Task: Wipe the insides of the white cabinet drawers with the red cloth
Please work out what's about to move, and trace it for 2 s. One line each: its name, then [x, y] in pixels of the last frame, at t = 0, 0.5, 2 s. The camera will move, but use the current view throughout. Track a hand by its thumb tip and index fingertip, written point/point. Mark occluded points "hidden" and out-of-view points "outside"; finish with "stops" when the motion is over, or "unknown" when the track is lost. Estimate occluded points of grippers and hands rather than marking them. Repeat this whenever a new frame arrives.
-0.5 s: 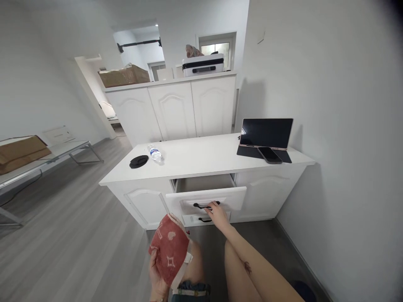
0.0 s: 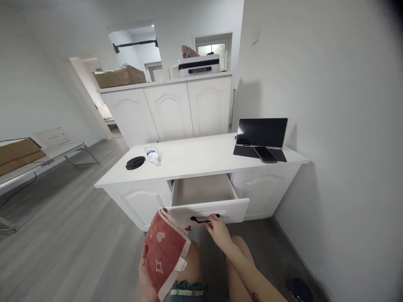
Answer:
red patterned cloth: [164, 252] [167, 252] [209, 206]
white drawer with black handle: [206, 209] [207, 216] [208, 218]
left hand: [148, 246]/[154, 238] [149, 243]/[157, 235] [218, 206]/[223, 201]
right hand: [206, 222]/[205, 223] [209, 233]/[206, 233] [211, 237]/[205, 234]

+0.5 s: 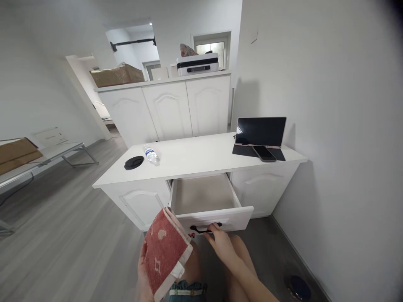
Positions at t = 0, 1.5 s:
red patterned cloth: [166, 252] [208, 205]
left hand: [148, 243]/[156, 235] [217, 205]/[222, 200]

